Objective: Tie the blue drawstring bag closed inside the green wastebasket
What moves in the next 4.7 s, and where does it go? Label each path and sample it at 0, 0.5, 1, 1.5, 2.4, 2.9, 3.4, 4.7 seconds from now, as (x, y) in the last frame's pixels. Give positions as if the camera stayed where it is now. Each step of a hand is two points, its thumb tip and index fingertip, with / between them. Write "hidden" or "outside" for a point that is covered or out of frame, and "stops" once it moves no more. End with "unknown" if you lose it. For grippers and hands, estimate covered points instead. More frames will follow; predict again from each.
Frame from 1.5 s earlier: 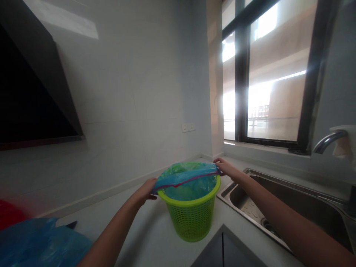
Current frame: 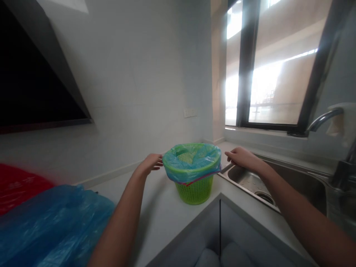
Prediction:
blue drawstring bag: (192, 163) (191, 163) (190, 159) (190, 156) (192, 158) (193, 157) stops
left hand: (164, 155)/(164, 158) (173, 164)/(172, 164) (171, 153)/(168, 155) (169, 152)/(167, 152) (178, 159)/(178, 160) (171, 151)/(169, 152) (174, 154)/(171, 155) (177, 159)/(178, 158)
right hand: (225, 153)/(229, 163) (217, 158)/(220, 161) (218, 149)/(224, 150) (221, 146)/(219, 145) (217, 162)/(220, 164) (223, 151)/(227, 151) (224, 144)/(225, 146) (221, 155)/(229, 159)

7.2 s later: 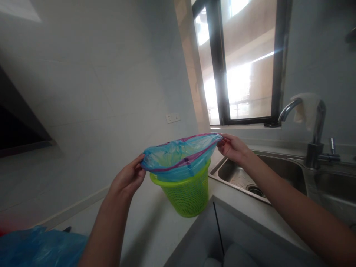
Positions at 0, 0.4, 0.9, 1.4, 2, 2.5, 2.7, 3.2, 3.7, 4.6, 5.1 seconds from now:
left hand: (145, 157)/(143, 153) (140, 158)/(137, 158) (147, 165)/(140, 160) (150, 161)/(148, 161) (145, 160)/(144, 160) (152, 160)/(151, 159) (156, 162)/(154, 161) (153, 163)/(149, 168) (144, 158)/(140, 163) (135, 153)/(132, 154) (149, 153)/(138, 143)
right hand: (219, 135)/(220, 134) (222, 131)/(229, 135) (230, 129)/(231, 127) (229, 128)/(230, 127) (229, 135)/(233, 130) (224, 136)/(226, 132) (229, 135)/(232, 128) (231, 129)/(235, 125) (225, 136)/(227, 131) (227, 139)/(228, 136) (225, 140)/(226, 136)

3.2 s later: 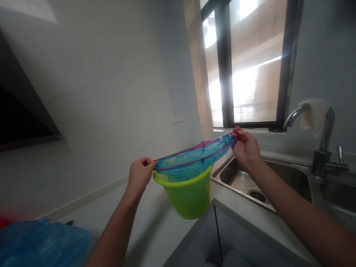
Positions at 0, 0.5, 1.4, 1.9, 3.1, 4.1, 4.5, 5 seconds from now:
blue drawstring bag: (188, 160) (182, 160) (181, 161) (183, 161) (190, 162) (192, 166) (186, 167) (185, 167)
left hand: (156, 162)/(152, 166) (148, 157)/(144, 161) (139, 151)/(137, 152) (153, 152)/(143, 141) (185, 149)/(185, 150) (195, 153)/(188, 152) (181, 149)/(181, 147) (180, 148)/(179, 149)
right hand: (236, 132)/(241, 128) (229, 139)/(231, 134) (232, 142)/(233, 139) (230, 143)/(231, 139) (189, 145)/(181, 149) (188, 142)/(187, 150) (194, 156)/(190, 159) (190, 146)/(190, 154)

